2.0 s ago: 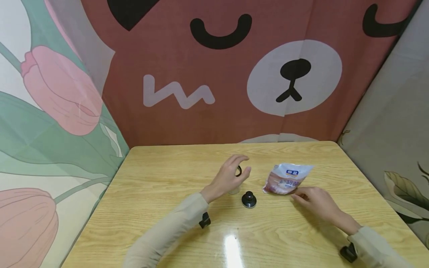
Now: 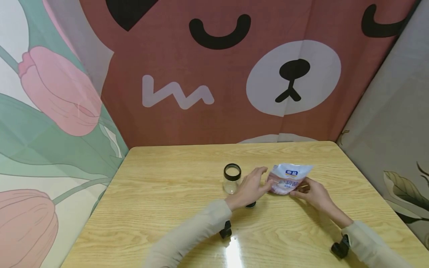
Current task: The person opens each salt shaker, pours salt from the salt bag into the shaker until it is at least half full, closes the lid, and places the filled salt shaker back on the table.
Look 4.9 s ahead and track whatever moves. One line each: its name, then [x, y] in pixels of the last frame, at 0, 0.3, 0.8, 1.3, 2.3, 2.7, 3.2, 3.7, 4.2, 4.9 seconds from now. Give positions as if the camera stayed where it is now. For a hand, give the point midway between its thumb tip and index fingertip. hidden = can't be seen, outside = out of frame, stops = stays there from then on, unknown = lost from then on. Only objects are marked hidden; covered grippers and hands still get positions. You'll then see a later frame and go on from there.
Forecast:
white and pink salt bag: [287, 179] [287, 179] [287, 179] [287, 180] [286, 179] [286, 176] [285, 172] [283, 167] [281, 163] [283, 161]
left hand: [272, 174] [275, 174] [276, 177] [274, 177] [273, 176] [273, 174] [271, 171] [269, 169] [269, 166] [269, 164]
right hand: [295, 190] [294, 189] [293, 189] [293, 189] [294, 186] [295, 185] [295, 179] [294, 177] [294, 172] [290, 169]

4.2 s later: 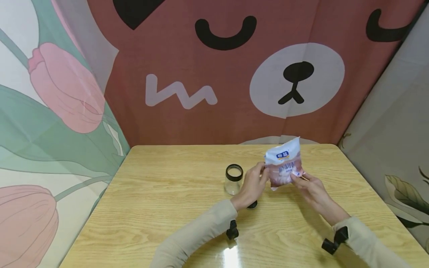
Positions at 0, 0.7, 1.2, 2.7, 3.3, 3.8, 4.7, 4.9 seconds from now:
white and pink salt bag: [284, 165] [286, 163] [285, 162] [279, 160] [275, 160] [273, 159] [269, 159] [268, 159]
left hand: [271, 168] [272, 165] [273, 165] [272, 168] [268, 170] [266, 170] [263, 170] [262, 170]
right hand: [296, 174] [292, 171] [288, 173] [285, 169] [283, 169] [282, 168] [279, 166] [278, 166]

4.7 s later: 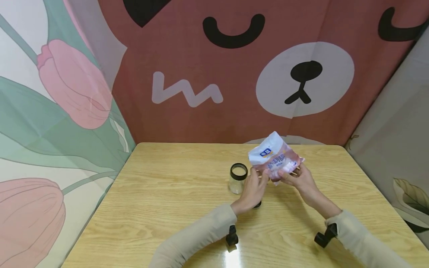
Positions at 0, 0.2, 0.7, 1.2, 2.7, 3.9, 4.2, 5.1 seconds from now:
white and pink salt bag: [275, 159] [273, 159] [271, 158] [269, 158] [265, 157] [264, 156] stops
right hand: [285, 166] [284, 166] [282, 165] [281, 165] [277, 161] [277, 161] [276, 159] [274, 158]

